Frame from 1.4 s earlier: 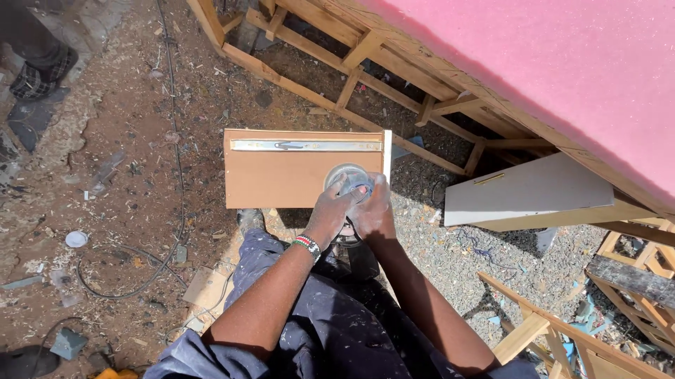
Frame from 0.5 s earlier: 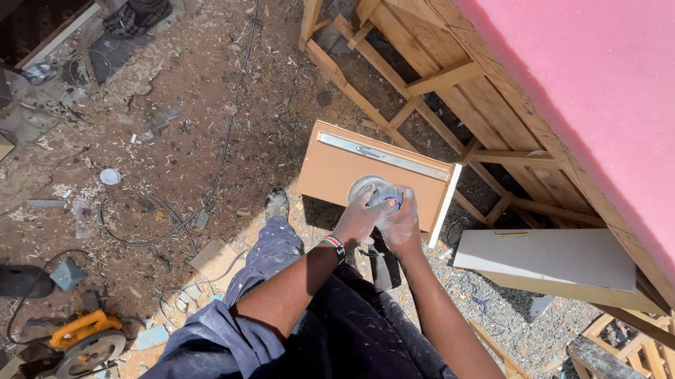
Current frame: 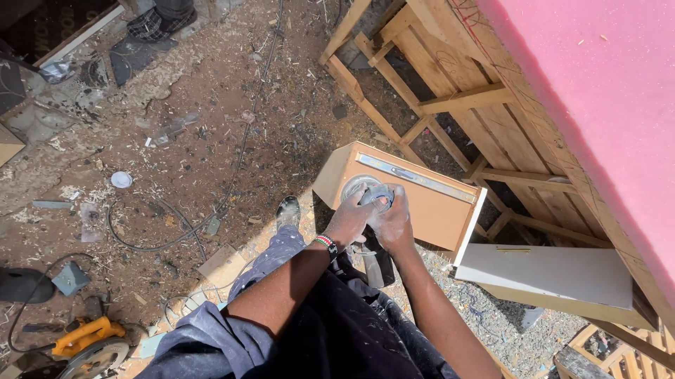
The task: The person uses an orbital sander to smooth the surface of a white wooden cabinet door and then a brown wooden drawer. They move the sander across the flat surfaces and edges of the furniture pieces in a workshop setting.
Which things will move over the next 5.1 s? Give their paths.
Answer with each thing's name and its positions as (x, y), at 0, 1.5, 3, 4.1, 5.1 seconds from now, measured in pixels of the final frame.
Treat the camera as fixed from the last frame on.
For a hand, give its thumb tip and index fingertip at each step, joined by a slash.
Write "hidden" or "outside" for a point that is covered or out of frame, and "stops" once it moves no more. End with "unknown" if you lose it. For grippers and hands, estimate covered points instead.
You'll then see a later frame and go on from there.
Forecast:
grey-blue orbital sander: (368, 197) (308, 212) (439, 230) (373, 199) (447, 213)
left hand: (392, 189)/(362, 188) (284, 196)/(284, 201) (447, 234)/(436, 225) (369, 196)/(355, 193) (448, 208)/(431, 204)
right hand: (373, 197)/(381, 190) (289, 229)/(297, 194) (435, 243)/(446, 226) (375, 213)/(379, 191) (447, 234)/(460, 206)

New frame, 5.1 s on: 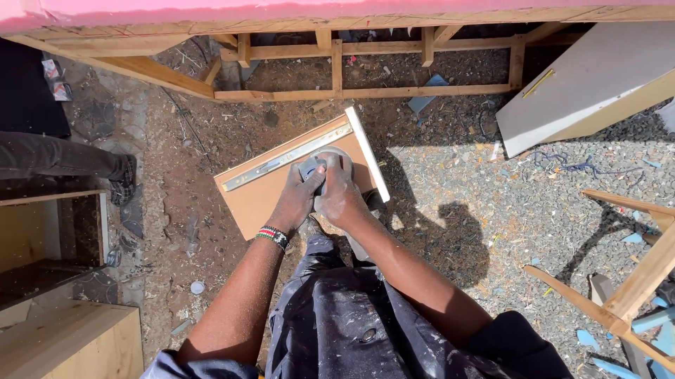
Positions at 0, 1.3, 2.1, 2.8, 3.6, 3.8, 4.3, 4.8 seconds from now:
grey-blue orbital sander: (321, 171) (341, 184) (260, 217) (288, 193) (327, 168) (309, 177) (252, 202) (214, 224)
left hand: (320, 164)/(313, 169) (351, 184)/(337, 190) (262, 216)/(260, 221) (290, 187)/(284, 193) (336, 160)/(327, 165) (318, 171)/(312, 175) (263, 193)/(263, 198) (213, 221)/(217, 222)
right hand: (324, 194)/(320, 157) (343, 207)/(346, 171) (261, 235)/(253, 211) (287, 215)/(285, 184) (337, 187)/(332, 152) (321, 197)/(313, 165) (244, 210)/(246, 194) (216, 242)/(209, 219)

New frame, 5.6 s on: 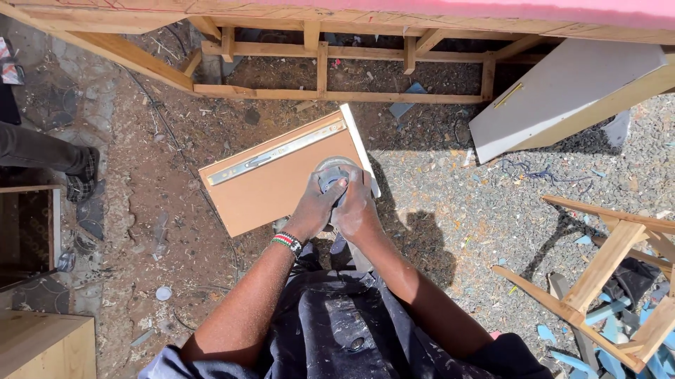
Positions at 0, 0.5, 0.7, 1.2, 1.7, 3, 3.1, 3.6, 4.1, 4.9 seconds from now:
grey-blue orbital sander: (333, 180) (293, 198) (263, 211) (218, 223) (271, 197) (217, 209) (208, 213) (226, 207) (317, 167) (263, 205)
left hand: (340, 177)/(331, 177) (297, 199)/(290, 199) (266, 211)/(262, 212) (220, 223)/(221, 223) (273, 196)/(268, 196) (223, 200)/(230, 192) (209, 203)/(216, 198) (227, 202)/(233, 197) (326, 154)/(327, 148) (268, 199)/(270, 192)
right hand: (338, 195)/(344, 167) (297, 216)/(298, 187) (265, 228)/(265, 199) (217, 243)/(211, 218) (275, 218)/(271, 187) (201, 209)/(212, 192) (195, 220)/(202, 200) (212, 213)/(222, 193) (307, 176)/(319, 147) (249, 211)/(260, 191)

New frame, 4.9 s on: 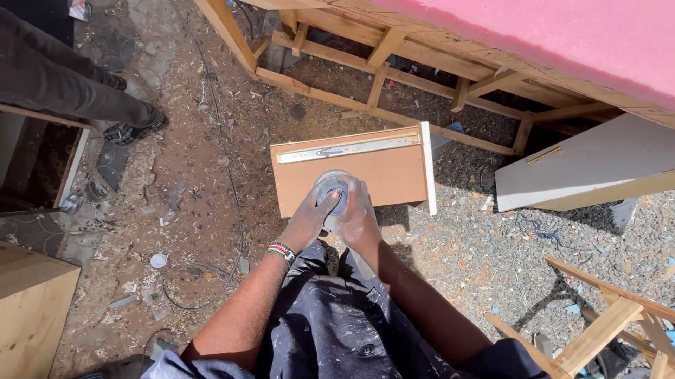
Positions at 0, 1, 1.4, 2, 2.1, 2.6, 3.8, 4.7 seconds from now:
grey-blue orbital sander: (333, 194) (357, 194) (402, 194) (384, 208) (399, 200) (404, 200) (400, 198) (400, 192)
left hand: (337, 189)/(334, 184) (364, 186)/(361, 186) (407, 189)/(400, 185) (376, 161)/(375, 167) (388, 155)/(389, 162) (400, 153)/(401, 158) (417, 159)/(411, 171) (395, 172)/(392, 177)
right hand: (330, 194)/(340, 179) (356, 203)/(366, 181) (403, 193)/(408, 180) (382, 221)/(390, 190) (390, 212)/(405, 186) (408, 216)/(409, 182) (393, 217)/(403, 187) (400, 198)/(411, 173)

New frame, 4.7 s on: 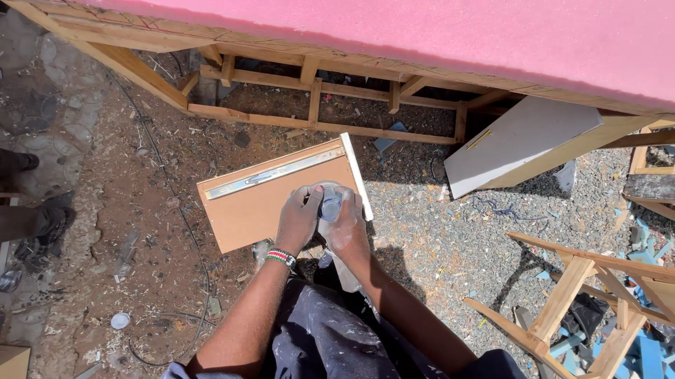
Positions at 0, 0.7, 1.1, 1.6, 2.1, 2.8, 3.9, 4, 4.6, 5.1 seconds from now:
grey-blue orbital sander: (330, 205) (278, 223) (329, 195) (317, 217) (268, 230) (338, 205) (224, 250) (227, 248) (317, 207) (327, 210)
left hand: (321, 187)/(322, 192) (265, 218)/(264, 212) (321, 189)/(318, 184) (311, 211)/(308, 205) (258, 233)/(258, 226) (331, 204)/(325, 197) (213, 253)/(218, 248) (217, 251)/(221, 246) (308, 201)/(308, 201) (317, 205)/(315, 208)
right hand: (328, 212)/(336, 186) (267, 240)/(279, 203) (319, 203)/(334, 176) (305, 226)/(321, 194) (254, 251)/(265, 213) (334, 217)/(348, 190) (211, 273)/(218, 234) (213, 272)/(223, 232) (311, 219)/(326, 192) (320, 220)/(332, 192)

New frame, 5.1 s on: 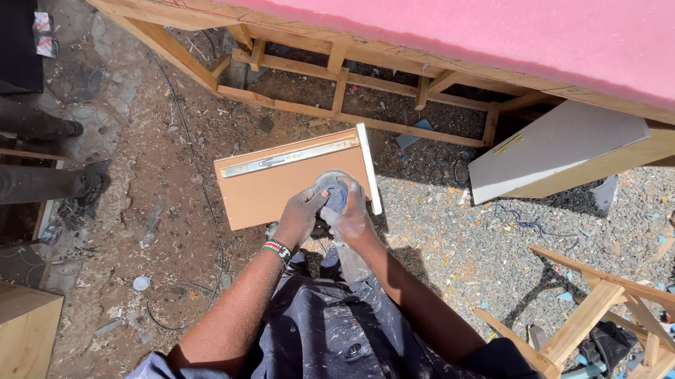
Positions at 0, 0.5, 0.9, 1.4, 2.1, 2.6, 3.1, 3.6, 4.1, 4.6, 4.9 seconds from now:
grey-blue orbital sander: (334, 196) (281, 211) (252, 207) (312, 191) (297, 205) (249, 219) (303, 199) (325, 189) (247, 207) (265, 207) (322, 200)
left hand: (325, 190)/(324, 193) (271, 210)/(276, 209) (245, 206)/(254, 212) (316, 177)/(309, 180) (297, 190)/(295, 190) (244, 204)/(249, 205) (304, 182)/(301, 183) (327, 178)/(321, 175) (246, 198)/(249, 195) (270, 205)/(271, 200) (329, 193)/(327, 187)
right hand: (325, 204)/(341, 178) (273, 223)/(283, 194) (242, 225)/(250, 192) (304, 203)/(310, 171) (295, 219)/(286, 187) (252, 230)/(235, 201) (305, 213)/(299, 175) (329, 205)/(325, 166) (245, 227)/(241, 188) (266, 229)/(270, 185) (318, 201)/(333, 178)

